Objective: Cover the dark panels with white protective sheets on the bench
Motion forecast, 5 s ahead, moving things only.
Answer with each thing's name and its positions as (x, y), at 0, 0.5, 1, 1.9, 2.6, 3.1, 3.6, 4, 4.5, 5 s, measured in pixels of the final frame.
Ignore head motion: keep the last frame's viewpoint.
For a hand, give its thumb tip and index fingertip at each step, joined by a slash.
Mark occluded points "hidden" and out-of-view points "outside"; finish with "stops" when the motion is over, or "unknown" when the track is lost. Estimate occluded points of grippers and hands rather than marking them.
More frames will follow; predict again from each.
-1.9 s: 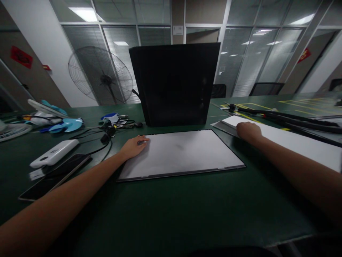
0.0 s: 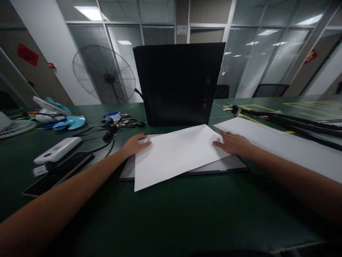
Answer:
opaque white sheet: (179, 151) (180, 155) (190, 145) (181, 152) (181, 152) (181, 152) (181, 152) (181, 152) hidden hidden
translucent white film sheet: (279, 144) (279, 144) (279, 144) (279, 144) (279, 144) (280, 142) (224, 146) (179, 156) (181, 155) (185, 148)

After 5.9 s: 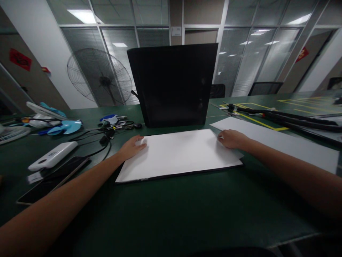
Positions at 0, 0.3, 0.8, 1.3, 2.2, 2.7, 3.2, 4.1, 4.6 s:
translucent white film sheet: (273, 141) (273, 141) (273, 141) (265, 141) (195, 150) (182, 156) (179, 153) stops
right hand: (218, 139)/(219, 140) (215, 140)/(220, 142) (226, 133)/(232, 129) (222, 133)/(225, 134) (214, 133)/(223, 130) (210, 134)/(216, 133) (214, 134)/(214, 136) (196, 181)/(183, 158) (195, 174)/(185, 158)

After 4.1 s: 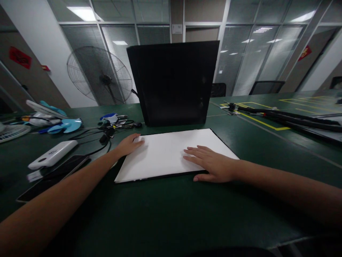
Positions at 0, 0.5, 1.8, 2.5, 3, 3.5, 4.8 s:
dark flat display panel: (177, 152) (177, 152) (180, 146) (183, 143) (202, 128) (268, 129) (237, 132)
translucent white film sheet: (176, 152) (177, 152) (178, 138) (181, 137) (169, 111) hidden hidden
left hand: (143, 142)/(141, 137) (139, 143)/(137, 139) (138, 141)/(138, 134) (143, 148)/(147, 143) (138, 145)/(138, 138) stops
right hand: (195, 182)/(183, 158) (195, 175)/(184, 159) (211, 148)/(206, 144) (211, 143)/(208, 138) (230, 118)/(233, 113) (286, 110)/(299, 103) (272, 118)/(263, 111)

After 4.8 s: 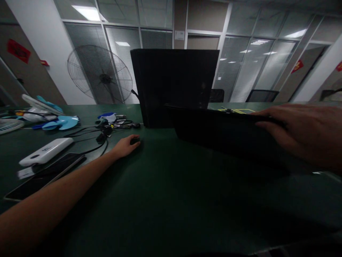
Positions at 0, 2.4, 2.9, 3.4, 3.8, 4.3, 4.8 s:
dark flat display panel: (232, 136) (174, 165) stops
translucent grey film sheet: hidden (178, 158) (165, 157) (171, 161) (175, 159) (174, 167) (172, 164)
right hand: (262, 125)/(255, 118) (212, 199)/(197, 201) (212, 182)/(214, 183) (208, 174)/(211, 175) (204, 164)/(196, 150) (206, 170)/(193, 154) (212, 204)/(183, 174)

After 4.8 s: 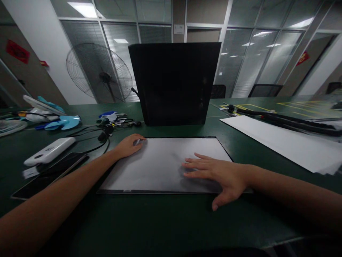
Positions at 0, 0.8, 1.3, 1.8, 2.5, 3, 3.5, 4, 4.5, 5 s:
translucent white film sheet: hidden hidden hidden hidden (275, 140) (275, 140) (275, 140) (271, 139) (266, 138) (197, 155)
translucent white film sheet: (282, 141) (282, 141) (282, 141) (284, 142) (192, 154) (179, 154) (178, 156) (178, 156) (178, 156) hidden
left hand: (142, 145)/(146, 140) (137, 144)/(141, 137) (135, 145)/(141, 141) (136, 144)/(141, 141) (141, 141)/(141, 139) (134, 146)/(142, 140) (135, 145)/(143, 140) (135, 144)/(143, 140) (138, 144)/(143, 140) (140, 139)/(144, 141)
right hand: (217, 206)/(186, 174) (210, 165)/(195, 152) (239, 134)/(243, 135) (241, 133)/(244, 134) (194, 188)/(180, 176) (215, 138)/(214, 134) (245, 133)/(247, 132) unknown

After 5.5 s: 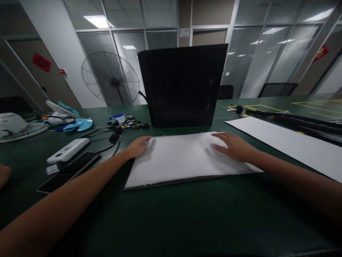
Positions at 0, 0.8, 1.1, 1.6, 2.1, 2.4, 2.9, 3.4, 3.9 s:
opaque white sheet: (284, 142) (284, 142) (284, 142) (284, 142) (284, 142) (284, 142) (284, 142) (290, 142) (296, 141)
translucent white film sheet: (192, 155) (186, 158) stops
right hand: (214, 148)/(212, 138) (217, 142)/(217, 136) (218, 145)/(216, 137) (223, 143)/(218, 135) (224, 143)/(218, 135) (225, 143)/(220, 135) (229, 142)/(225, 134) unknown

